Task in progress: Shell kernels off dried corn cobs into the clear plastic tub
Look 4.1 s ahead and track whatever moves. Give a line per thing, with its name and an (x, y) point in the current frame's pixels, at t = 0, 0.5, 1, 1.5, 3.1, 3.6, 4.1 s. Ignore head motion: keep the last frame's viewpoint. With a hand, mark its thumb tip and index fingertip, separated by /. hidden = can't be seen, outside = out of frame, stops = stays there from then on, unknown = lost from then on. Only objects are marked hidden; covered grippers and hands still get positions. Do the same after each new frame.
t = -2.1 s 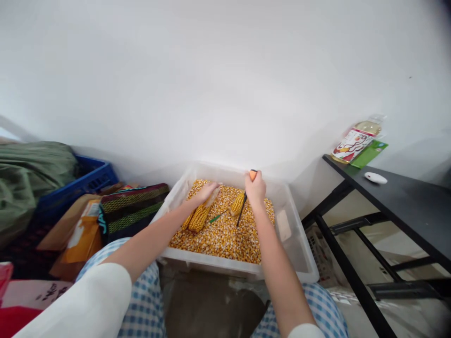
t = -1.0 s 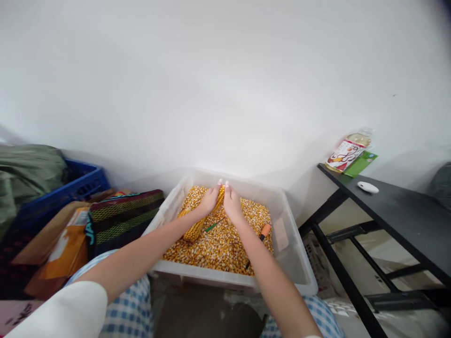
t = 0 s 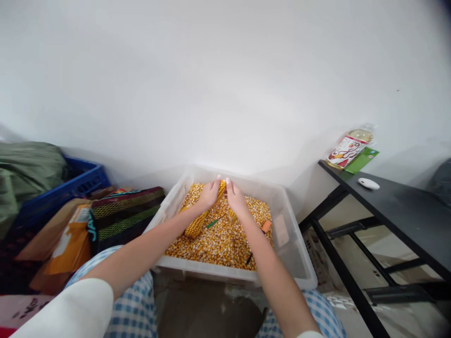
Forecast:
partly shelled short corn cob: (222, 190) (222, 193) (222, 192) (220, 193) (218, 192) (213, 193) (213, 191)
right hand: (227, 181)/(221, 183) (229, 181)/(222, 191) (227, 181)/(221, 185) (225, 183)/(220, 188) (228, 182)/(220, 183) (217, 186)/(214, 182) (215, 186)/(211, 184)

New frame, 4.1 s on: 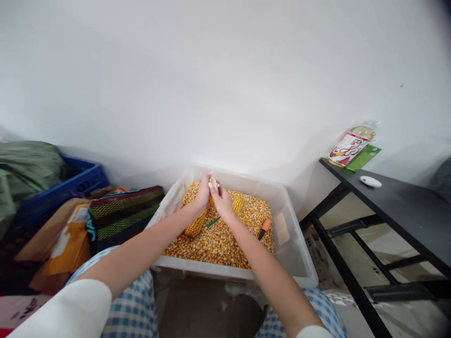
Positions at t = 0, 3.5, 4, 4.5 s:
orange-handled screwdriver: (261, 236) (261, 236) (257, 219) (252, 202)
partly shelled short corn cob: (212, 190) hidden (200, 194) (202, 192)
right hand: (215, 185)/(211, 183) (242, 194)/(244, 202) unknown

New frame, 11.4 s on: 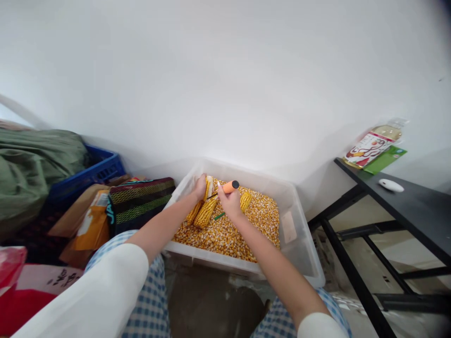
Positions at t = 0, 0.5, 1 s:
orange-handled screwdriver: (222, 191) (231, 187) (229, 188)
right hand: (218, 187)/(220, 193) (232, 179)/(234, 183) (226, 183)/(227, 187)

